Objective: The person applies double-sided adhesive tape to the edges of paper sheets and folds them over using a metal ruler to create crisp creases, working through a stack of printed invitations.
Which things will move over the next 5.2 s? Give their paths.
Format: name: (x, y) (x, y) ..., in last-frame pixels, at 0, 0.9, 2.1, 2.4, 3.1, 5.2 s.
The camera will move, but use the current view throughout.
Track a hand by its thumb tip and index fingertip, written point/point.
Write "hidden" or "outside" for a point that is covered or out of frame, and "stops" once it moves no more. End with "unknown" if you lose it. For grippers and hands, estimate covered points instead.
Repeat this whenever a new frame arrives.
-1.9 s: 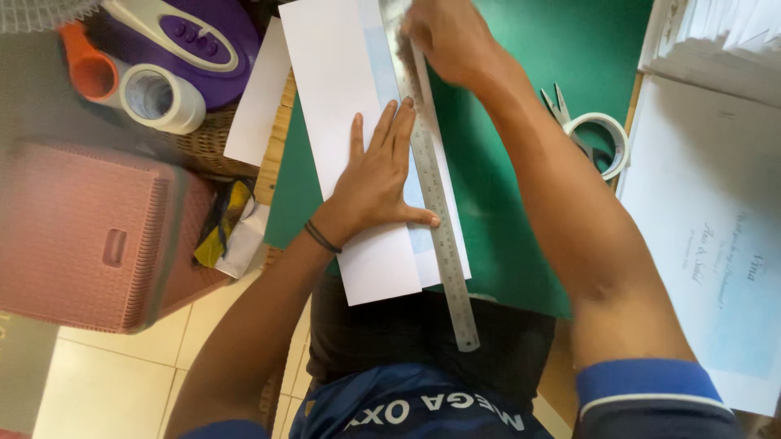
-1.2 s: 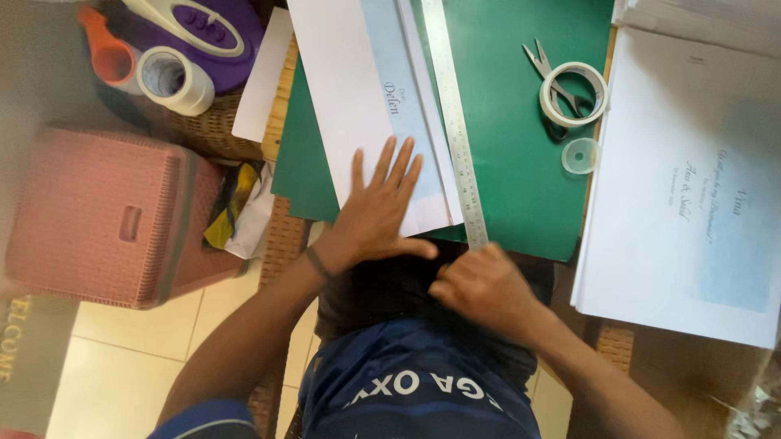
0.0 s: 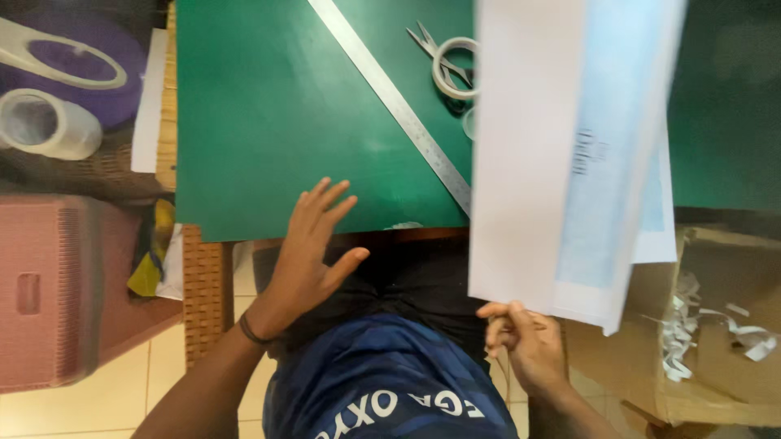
blue 'Vina' invitation sheet: (657, 207) (589, 147) (669, 166) (499, 153) (233, 225) hidden
thin double-sided tape roll: (458, 68) (458, 68) (458, 68) (444, 78) (411, 103) (414, 258)
left hand: (367, 252)/(351, 197) (331, 225)/(325, 192) (342, 222)/(336, 179) (314, 219)/(322, 200) (81, 231)/(70, 225) unknown
right hand: (516, 305)/(486, 318) (533, 271)/(515, 253) (642, 221)/(637, 189) (352, 313)/(327, 313) (408, 150)/(411, 136) (415, 266)/(408, 245)

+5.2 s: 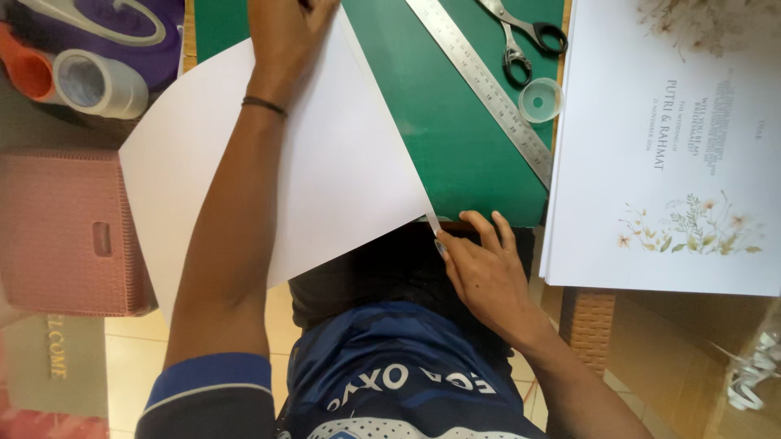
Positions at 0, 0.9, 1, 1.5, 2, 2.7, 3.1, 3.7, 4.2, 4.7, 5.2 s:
blue 'Vina' invitation sheet: hidden (248, 176) (250, 175) (239, 174) (265, 189) (278, 180) (277, 188) (274, 185) (275, 179) (287, 176) (281, 172)
thin double-sided tape roll: (442, 248) (438, 219) (441, 216) (441, 205) (434, 303) (470, 240) (467, 239) (454, 237) (417, 276) (454, 278) (442, 268)
black-handled scissors: (515, 27) (500, 35) (502, 34) (480, 195) (504, 31) (505, 40) stops
right hand: (444, 254)/(439, 230) (525, 61)/(525, 14) (529, 58)/(519, 16) (555, 178)/(513, 160) (518, 65)/(532, 42) (447, 264)/(441, 238) (440, 268)/(438, 243) (425, 271)/(427, 255) (418, 306)/(406, 294) (442, 286)/(438, 261) (446, 276)/(435, 259)

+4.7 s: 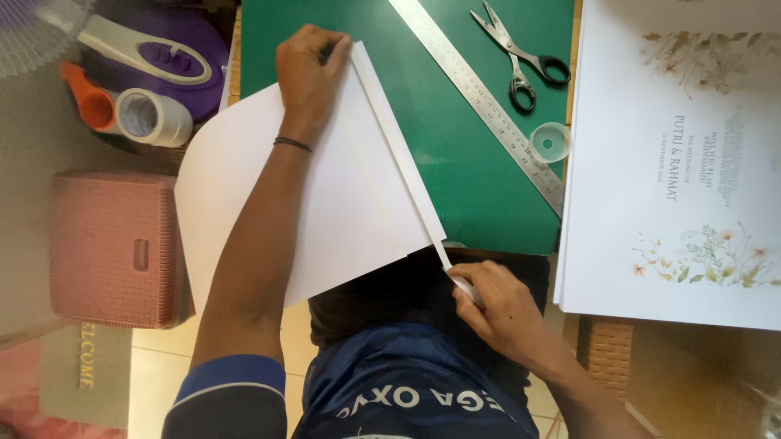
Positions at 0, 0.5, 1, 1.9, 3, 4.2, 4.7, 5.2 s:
blue 'Vina' invitation sheet: (311, 183) (305, 179) (310, 173) (299, 183) (272, 183) (273, 172) (286, 177) (278, 180)
blank white sheet: (400, 183) (391, 187) (394, 181) (408, 162) (390, 113) (392, 106) (398, 113) (399, 140)
thin double-sided tape roll: (465, 288) (453, 273) (454, 281) hidden (450, 223) (442, 210) (422, 228) (514, 37)
black-handled scissors: (516, 56) (516, 56) (516, 56) (516, 56) (491, 137) (491, 202) (428, 111) (428, 111)
left hand: (347, 39)/(344, 41) (349, 39)/(341, 47) (349, 30)/(330, 43) (446, 268)/(464, 233) (446, 197)/(443, 198) (437, 183)/(431, 194) (425, 193)/(429, 198) (410, 267)/(386, 172)
right hand: (455, 296)/(452, 271) (459, 286)/(449, 268) (458, 289)/(449, 272) (467, 274)/(467, 255) (550, 153)/(526, 98) (576, 176)/(542, 150) (474, 148)/(478, 135) (455, 118)/(445, 95)

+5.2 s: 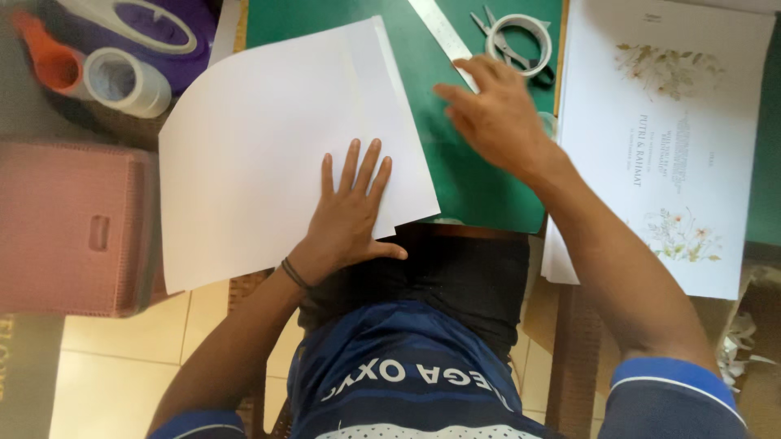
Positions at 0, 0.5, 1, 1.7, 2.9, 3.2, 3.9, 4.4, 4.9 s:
blue 'Vina' invitation sheet: (281, 156) (303, 126) (342, 146) (445, 132) (510, 197) (492, 203) (493, 156) (496, 170) (392, 191)
blank white sheet: (400, 128) (415, 130) (415, 130) (508, 305) hidden hidden hidden hidden hidden
left hand: (403, 252)/(386, 158) (220, 150)/(246, 132) (200, 218)/(216, 216) (223, 189)/(211, 138) (267, 160)/(226, 132) (115, 178)/(190, 146) (64, 250)/(122, 176) (117, 113)/(157, 68) (254, 36)/(260, 37)
right hand: (453, 111)/(445, 90) (478, 124)/(473, 102) (401, 283)/(383, 272) (534, 144)/(535, 113) outside/(765, 144) outside outside outside (446, 10)/(458, 10)

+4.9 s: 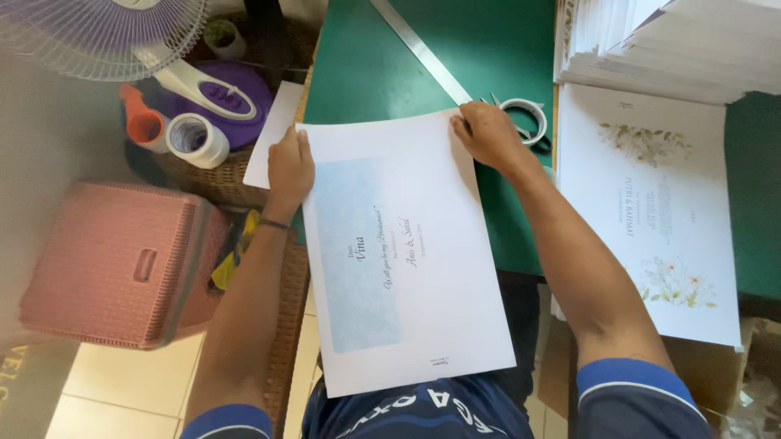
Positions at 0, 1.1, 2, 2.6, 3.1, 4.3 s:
blue 'Vina' invitation sheet: (405, 254) (416, 232) (406, 236) stops
left hand: (305, 126)/(308, 127) (345, 141)/(341, 118) (339, 168)/(320, 142) (347, 166)/(322, 138) stops
right hand: (454, 115)/(462, 115) (393, 131)/(399, 125) (329, 116)/(333, 117) (316, 118)/(321, 117) (321, 119)/(327, 117) (321, 124)/(330, 118)

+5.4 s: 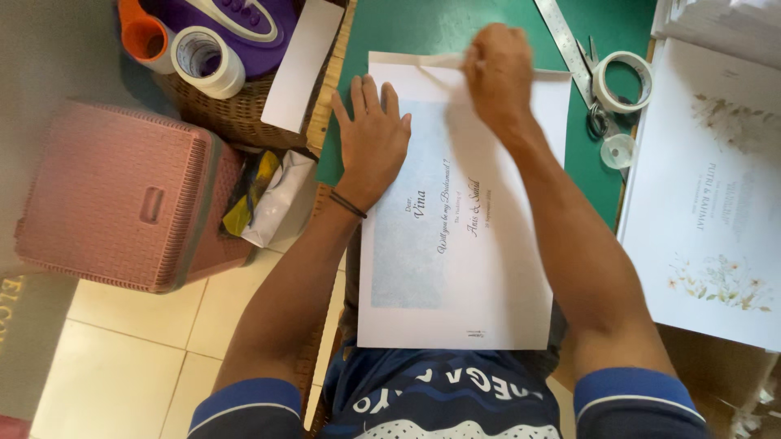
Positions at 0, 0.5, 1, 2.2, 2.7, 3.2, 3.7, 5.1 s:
blue 'Vina' invitation sheet: (461, 205) (457, 205) (449, 206) (454, 208) (451, 217) (448, 212) (472, 7) (452, 193)
left hand: (409, 117)/(385, 84) (407, 116)/(383, 81) (397, 110)/(375, 74) (397, 120)/(374, 79) (405, 103)/(403, 75) (401, 115)/(373, 74) (336, 90)/(347, 64) (405, 70)/(412, 61)
right hand: (477, 50)/(478, 53) outside outside (523, 72)/(523, 62) (439, 94)/(444, 91) (437, 164)/(460, 119) (519, 31)/(508, 9) (416, 75)/(424, 68)

